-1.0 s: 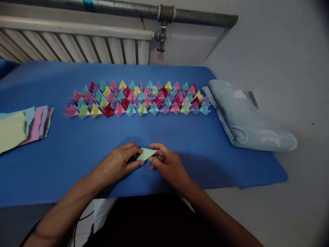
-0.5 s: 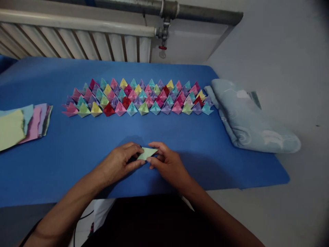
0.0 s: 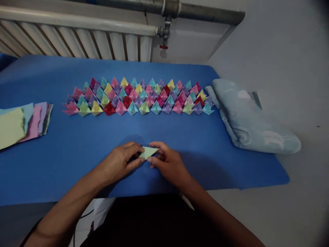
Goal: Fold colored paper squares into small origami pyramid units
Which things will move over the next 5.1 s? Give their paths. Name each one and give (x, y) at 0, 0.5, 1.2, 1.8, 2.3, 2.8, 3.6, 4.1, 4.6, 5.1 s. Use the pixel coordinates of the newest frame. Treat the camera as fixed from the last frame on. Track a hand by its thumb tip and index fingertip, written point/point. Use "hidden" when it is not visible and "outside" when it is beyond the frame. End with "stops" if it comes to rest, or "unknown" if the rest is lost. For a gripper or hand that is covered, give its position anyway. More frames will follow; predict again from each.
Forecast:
light green folded origami paper: (148, 152) (147, 152) (150, 150) (132, 145) (130, 168) (127, 170) (130, 146) (135, 143) (138, 147) (137, 148)
left hand: (143, 158)/(145, 154) (143, 159)/(145, 153) (142, 157)/(144, 152) (129, 148)/(132, 143) (131, 165)/(132, 162) (132, 165)/(131, 163) (131, 147)/(134, 146) (133, 146)/(136, 145) (134, 146)/(132, 141) (131, 150)/(133, 145)
right hand: (149, 158)/(147, 145) (148, 158)/(146, 145) (151, 157)/(144, 141) (148, 156)/(146, 140) (141, 161)/(138, 162) (142, 160)/(135, 163) (138, 153)/(132, 145) (142, 148)/(134, 143) (144, 143)/(139, 139) (146, 146)/(137, 145)

